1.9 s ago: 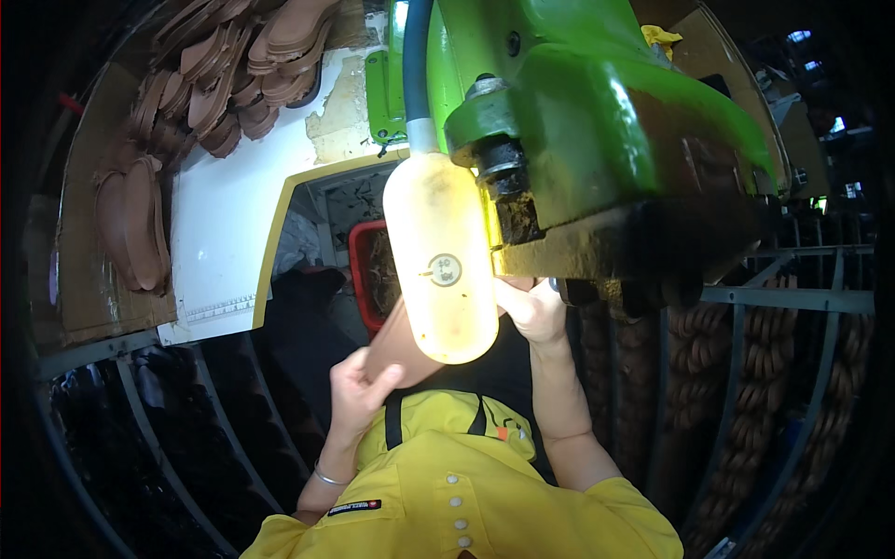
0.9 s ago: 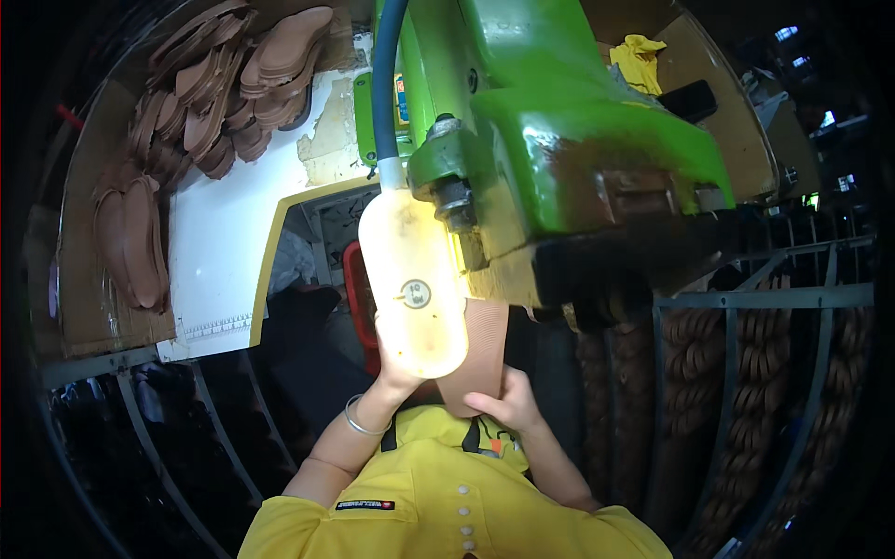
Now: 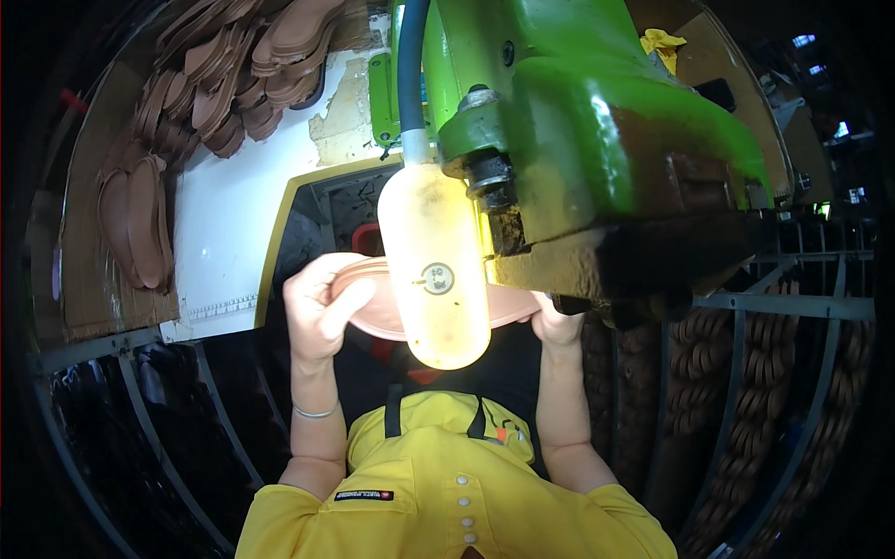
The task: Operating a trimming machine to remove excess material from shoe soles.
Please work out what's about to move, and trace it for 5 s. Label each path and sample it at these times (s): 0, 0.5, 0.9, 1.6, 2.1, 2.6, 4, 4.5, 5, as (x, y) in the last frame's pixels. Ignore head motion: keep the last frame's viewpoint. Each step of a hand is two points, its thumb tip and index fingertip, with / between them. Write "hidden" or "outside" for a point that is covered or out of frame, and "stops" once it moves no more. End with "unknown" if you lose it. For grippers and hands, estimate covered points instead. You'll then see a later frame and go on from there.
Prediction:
brown shoe sole: (436, 298) (437, 301) (462, 297) (452, 326) (475, 332) (544, 330) hidden hidden hidden
brown shoe sole: (305, 21) (305, 21) (305, 21) (305, 21) (305, 21) (305, 21) (280, 21) (371, 297) (499, 317)
left hand: (366, 287)/(364, 261) (379, 315)/(365, 286) (431, 287)/(402, 264) (431, 340)/(412, 334) (464, 329)/(455, 320) (387, 367)/(372, 376) (314, 50)/(291, 46) (349, 325)/(305, 278) (507, 284)/(509, 272)
right hand: (532, 279)/(535, 255) (494, 293)/(509, 252) (528, 278)/(544, 243) (466, 281)/(469, 268) (483, 281)/(489, 266) (586, 280)/(595, 265) (510, 265)/(527, 247) (474, 296)/(452, 281) (471, 378)/(475, 335)

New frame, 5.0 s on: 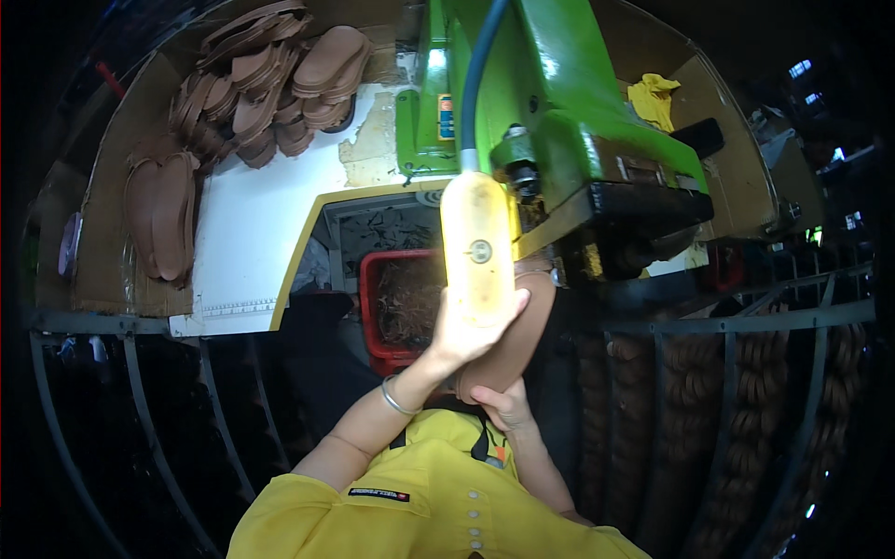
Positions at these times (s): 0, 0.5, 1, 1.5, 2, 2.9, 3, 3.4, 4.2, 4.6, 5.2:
brown shoe sole: (506, 333) (519, 316) (495, 311) (490, 308) (448, 335) (542, 323) (531, 314) (454, 303) (484, 338) (510, 330) (610, 137)
left hand: (515, 301)/(517, 292) (475, 315)/(472, 293) (456, 321)/(455, 300) (440, 314)/(440, 290) (411, 378)/(410, 362) (480, 316)/(479, 293) (478, 311)/(476, 290) (397, 293)/(396, 270) (476, 335)/(479, 317) (435, 342)/(431, 328) (400, 447)/(371, 438)
right hand: (476, 392)/(481, 354) (573, 334)/(587, 311) (580, 312)/(593, 277) (574, 309)/(592, 279) (496, 297)/(496, 286) (597, 340)/(601, 325) (609, 311)/(614, 294) (547, 305)/(544, 289) (512, 305)/(520, 282) (522, 299)/(533, 280) (605, 166)/(625, 170)

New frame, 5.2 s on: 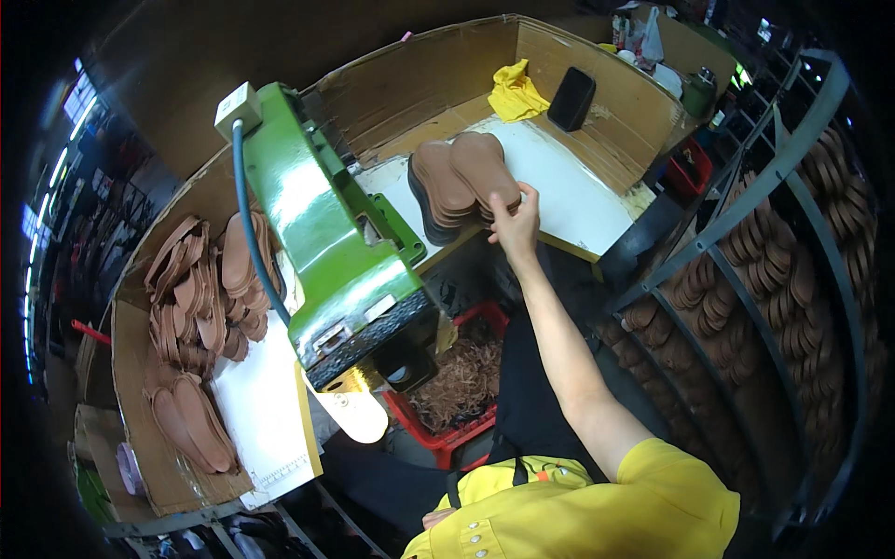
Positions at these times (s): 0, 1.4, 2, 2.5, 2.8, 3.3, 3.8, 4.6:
brown shoe sole: (240, 252) (322, 412) (483, 400) (474, 379) (448, 386) (414, 428) (469, 414) (444, 401)
left hand: (465, 518)/(438, 521) (336, 434)/(305, 419) (470, 380)/(460, 367) (452, 398)/(454, 384) (419, 405)/(412, 386) (392, 457)/(386, 446) (464, 381)/(458, 371) (410, 420)/(398, 401)
right hand: (499, 194)/(521, 183) (468, 376)/(451, 379) (514, 443)/(506, 417) (561, 316)/(564, 287) (561, 301)/(539, 282) (473, 371)/(462, 351) (488, 424)/(486, 390) (539, 342)/(535, 318)

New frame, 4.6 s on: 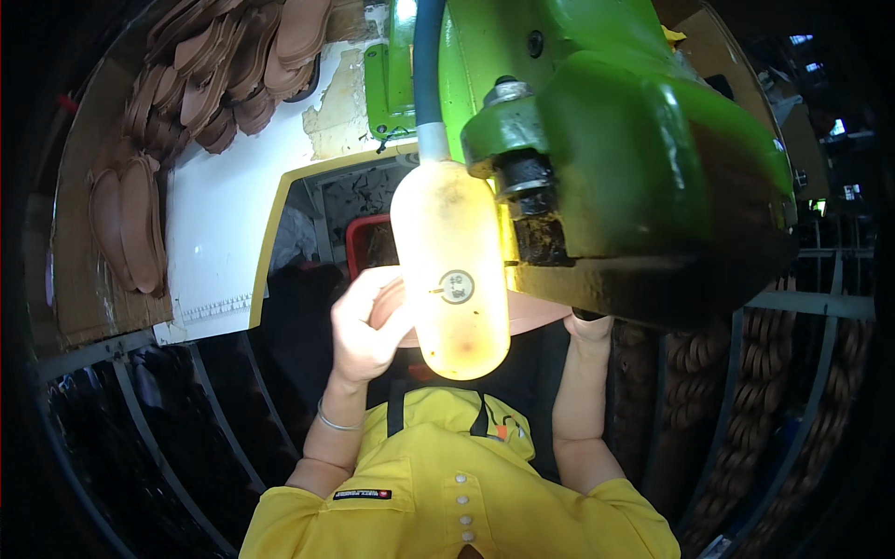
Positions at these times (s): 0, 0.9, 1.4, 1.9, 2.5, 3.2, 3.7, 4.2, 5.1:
brown shoe sole: (478, 310) (489, 343) (660, 158) (646, 139) hidden hidden hidden hidden hidden
brown shoe sole: (303, 25) (303, 25) (303, 26) (425, 348) (498, 328) (462, 293) (510, 293) (428, 308) (444, 290)
left hand: (410, 310)/(404, 280) (471, 364)/(463, 330) (328, 65)/(294, 51) (331, 341)/(301, 284) (496, 292)/(488, 275) (411, 290)/(408, 268) (481, 302)/(474, 276) (361, 305)/(364, 283) (389, 287)/(379, 262)
right hand: (571, 285)/(581, 259) (506, 285)/(525, 259) (643, 178)/(662, 185) (491, 305)/(484, 278) (503, 370)/(509, 334) (585, 277)/(593, 242) (634, 245)/(642, 210) (532, 279)/(533, 257) (550, 267)/(562, 233)

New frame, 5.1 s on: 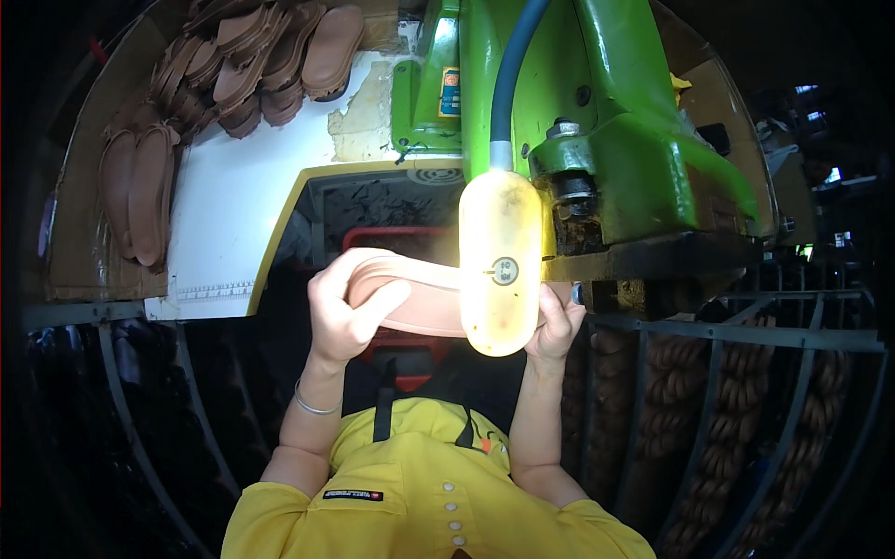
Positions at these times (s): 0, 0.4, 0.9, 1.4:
brown shoe sole: (450, 298) (417, 333) (486, 351) (494, 330)
left hand: (400, 288)/(393, 264) (367, 355)/(363, 332) (480, 329)/(476, 309) (430, 331)/(440, 296)
right hand: (545, 289)/(559, 259) (491, 292)/(494, 259) (471, 384)/(476, 357) (593, 335)/(602, 310)

